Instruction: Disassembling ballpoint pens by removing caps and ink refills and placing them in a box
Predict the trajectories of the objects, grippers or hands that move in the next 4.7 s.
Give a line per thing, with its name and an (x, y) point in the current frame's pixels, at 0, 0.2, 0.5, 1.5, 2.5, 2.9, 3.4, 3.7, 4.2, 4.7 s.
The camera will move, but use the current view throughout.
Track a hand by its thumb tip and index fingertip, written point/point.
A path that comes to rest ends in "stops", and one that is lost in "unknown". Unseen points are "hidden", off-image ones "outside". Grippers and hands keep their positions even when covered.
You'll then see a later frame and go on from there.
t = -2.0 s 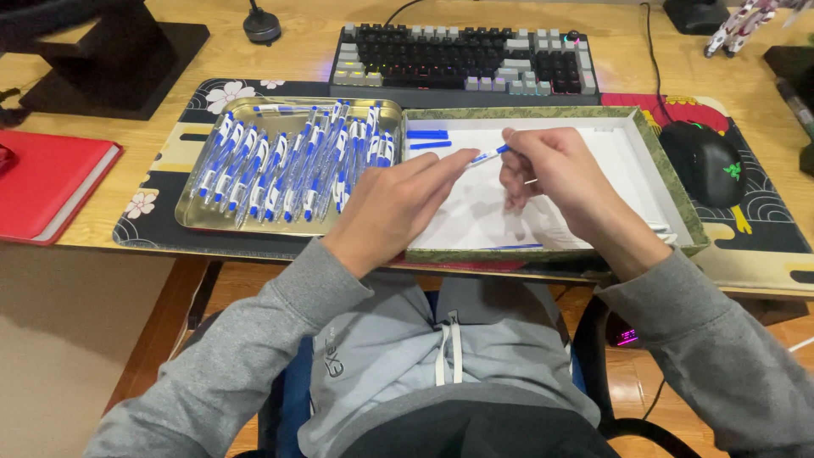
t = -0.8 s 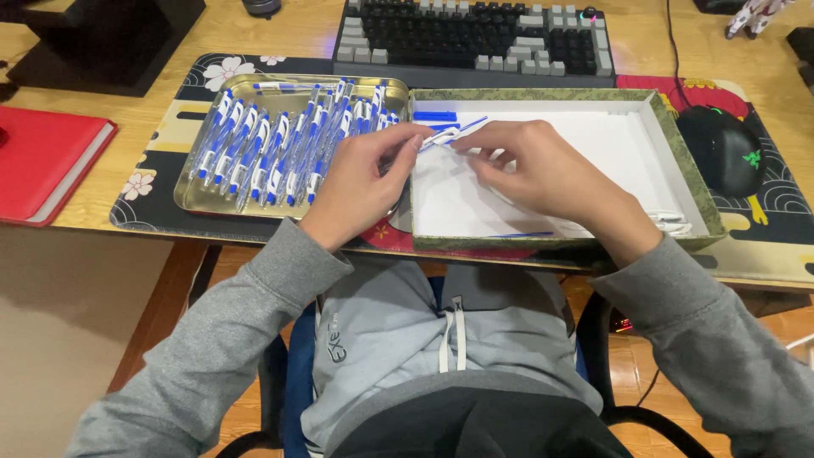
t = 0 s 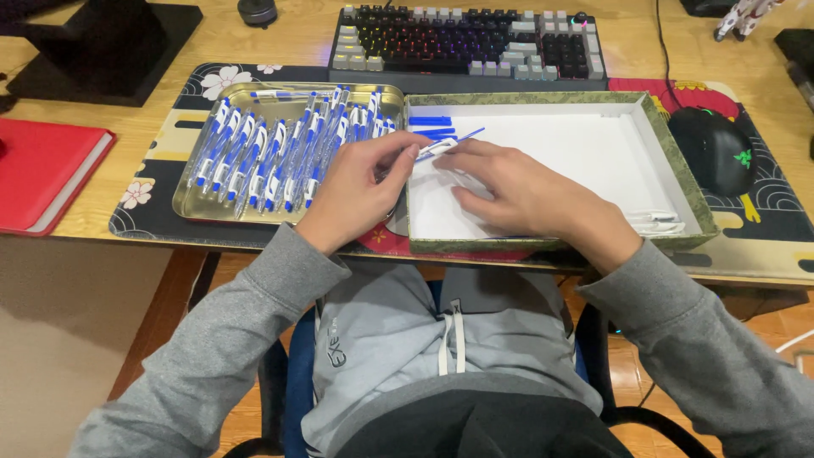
clear pen barrel with white clip: (431, 150) (433, 150) (433, 152) (429, 143) (417, 133) (423, 137) stops
thin blue ink refill: (468, 135) (470, 137) (469, 139) (503, 100) (465, 202) (451, 238) (449, 212) (461, 217) stops
right hand: (454, 190)/(437, 172) (458, 184)/(443, 171) (471, 172)/(456, 161) (525, 77)/(515, 82) (476, 241)/(451, 233) (458, 242)/(452, 233) (459, 222)/(470, 215) (457, 209)/(448, 211) (453, 214)/(451, 211) (453, 218)/(446, 213)

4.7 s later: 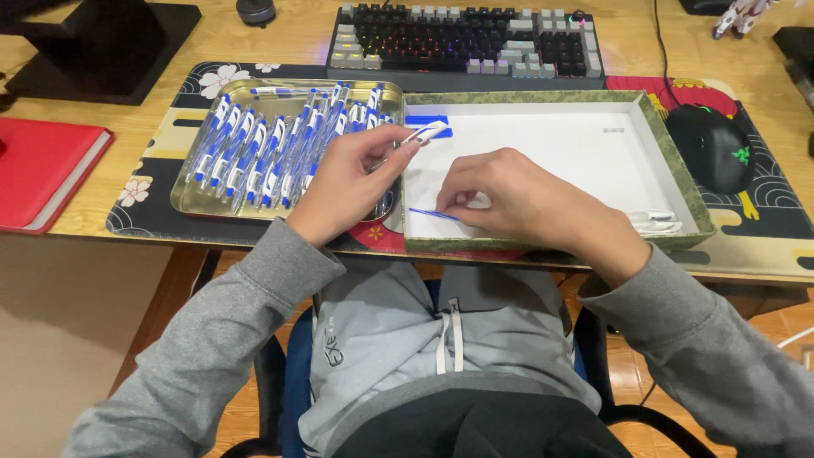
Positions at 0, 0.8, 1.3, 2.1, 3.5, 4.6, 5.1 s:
clear pen barrel with white clip: (417, 136) (418, 142) (420, 142) (444, 162) (423, 179) (429, 168) (436, 168)
thin blue ink refill: (452, 218) hidden hidden (477, 233) stops
left hand: (415, 144)/(429, 134) (417, 146)/(433, 143) (418, 148)/(433, 146) (430, 172)/(444, 159) (432, 172)/(427, 192) (418, 161)/(437, 163) (416, 162)/(436, 162)
right hand: (449, 216)/(443, 211) (467, 255)/(432, 241) (449, 252)/(414, 237) (472, 169)/(460, 152) (466, 210)/(462, 195) (580, 140)/(584, 138) (647, 125)/(635, 115)

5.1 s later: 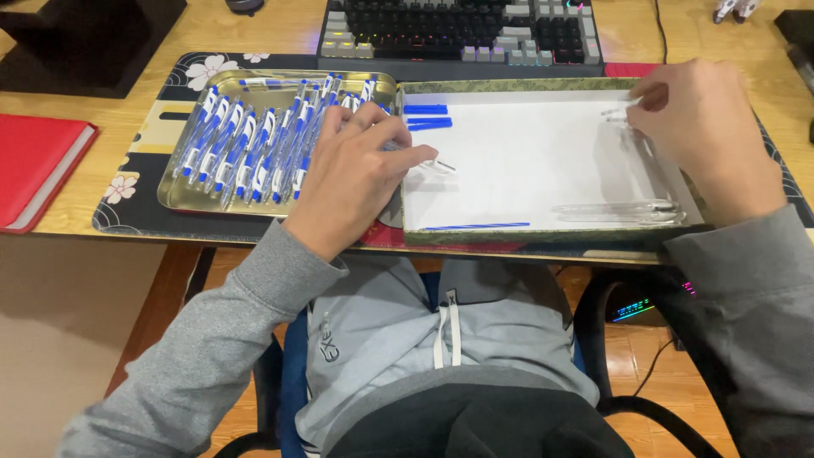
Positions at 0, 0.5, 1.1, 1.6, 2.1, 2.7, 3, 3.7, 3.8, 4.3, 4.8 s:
clear pen barrel with white clip: (430, 160) (430, 160) (462, 181) (592, 182) (618, 204) stops
left hand: (410, 154)/(430, 154) (411, 155)/(427, 151) (448, 193)/(433, 178) (425, 169)/(407, 184) (421, 169)/(414, 184) (418, 171)/(424, 183) (419, 168)/(428, 180) (421, 168)/(426, 185) (420, 168)/(429, 180) (393, 146)/(408, 126) (387, 151)/(393, 129)
right hand: (646, 113)/(634, 102) (603, 129)/(602, 122) (455, 201)/(443, 175) (608, 174)/(601, 181) (601, 190)/(594, 190) (620, 165)/(602, 179) (619, 163)/(605, 177) (612, 171)/(606, 179) (612, 169)/(606, 183) stops

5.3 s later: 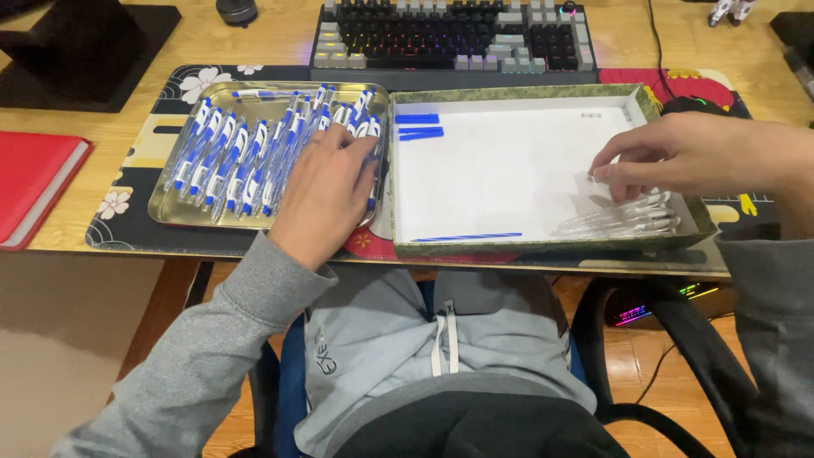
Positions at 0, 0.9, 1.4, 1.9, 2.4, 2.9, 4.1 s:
clear pen barrel with white clip: hidden hidden hidden hidden (361, 95) (454, 147) (459, 163)
left hand: (369, 165)/(373, 147) (358, 158)/(340, 151) (340, 134)/(332, 117) (329, 146)/(317, 124) (351, 121)/(359, 116) (416, 160)/(438, 152) (462, 173)/(482, 156)
right hand: (605, 173)/(595, 190) (607, 173)/(594, 185) (606, 172)/(589, 187) (602, 172)/(585, 182) (562, 134)/(543, 114) (487, 155)/(480, 137) (479, 169)/(472, 161)

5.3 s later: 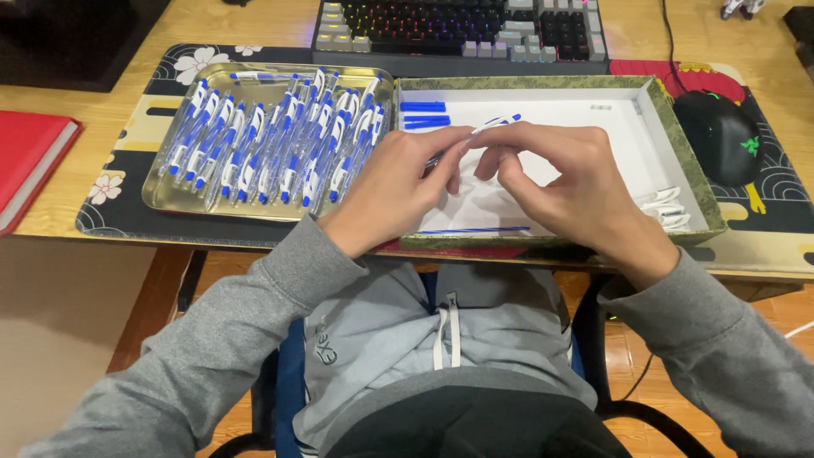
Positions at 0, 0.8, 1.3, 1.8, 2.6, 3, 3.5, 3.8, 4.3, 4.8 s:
clear pen barrel with white clip: (468, 137) (465, 145) (462, 140) (457, 144) (475, 135) (482, 135) (460, 107) (439, 94) (441, 95) (447, 95)
blue pen plunger cap: (516, 117) (513, 124) (510, 117) (502, 121) (540, 105) (541, 113) (584, 74) (485, 154) (460, 192) (434, 232)
left hand: (467, 146)/(477, 163) (464, 152)/(490, 125) (461, 147)/(486, 122) (457, 154)/(484, 125) (466, 148)/(492, 115) (461, 148)/(485, 135) (432, 113)/(458, 144) (416, 101)/(448, 123) (417, 101)/(449, 119) (421, 102)/(452, 126)
right hand: (500, 153)/(472, 145) (501, 171)/(468, 174) (508, 150)/(481, 152) (497, 168)/(469, 176) (528, 109)/(509, 161) (551, 87)/(568, 148) (626, 52)/(586, 105) (504, 136)/(493, 153) (467, 235)/(458, 212) (469, 232)/(460, 232)

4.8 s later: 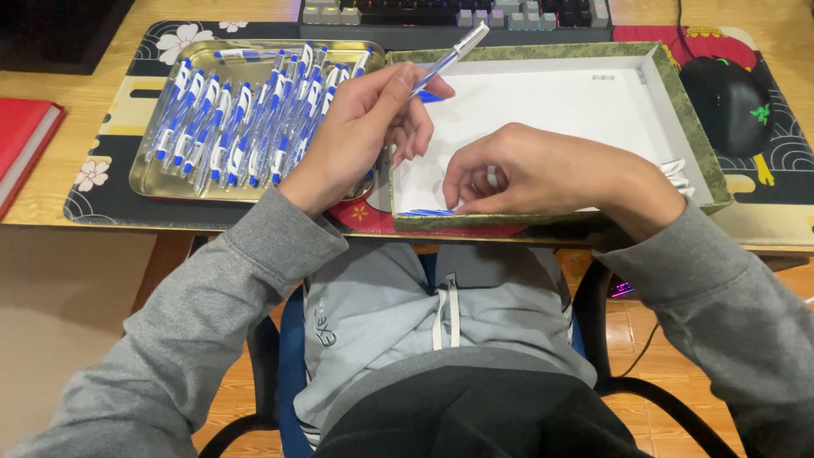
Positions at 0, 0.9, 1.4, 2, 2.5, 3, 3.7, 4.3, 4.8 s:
thin blue ink refill: (439, 212) (437, 190) (455, 192) (461, 197) hidden hidden hidden hidden hidden
clear pen barrel with white clip: (439, 66) (443, 74) (448, 77) (452, 83) (452, 90) (451, 92) (453, 96) (451, 94) (450, 89)
blue pen plunger cap: (430, 212) (424, 207) (424, 202) (436, 202) (440, 211) (429, 204) (423, 196) (445, 159) hidden
left hand: (411, 74)/(446, 99) (418, 76)/(452, 106) (426, 83)/(454, 112) (428, 84)/(456, 116) (431, 86)/(457, 120) (434, 90)/(459, 122) (433, 94)/(459, 124) (431, 91)/(458, 121) (426, 89)/(457, 117)
right hand: (465, 211)/(457, 212) (445, 206)/(440, 191) (446, 201)/(433, 198) (459, 202)/(446, 200) (455, 216)/(438, 213) (456, 207)/(445, 203) (440, 210)/(446, 206) (466, 176)/(461, 194) unknown

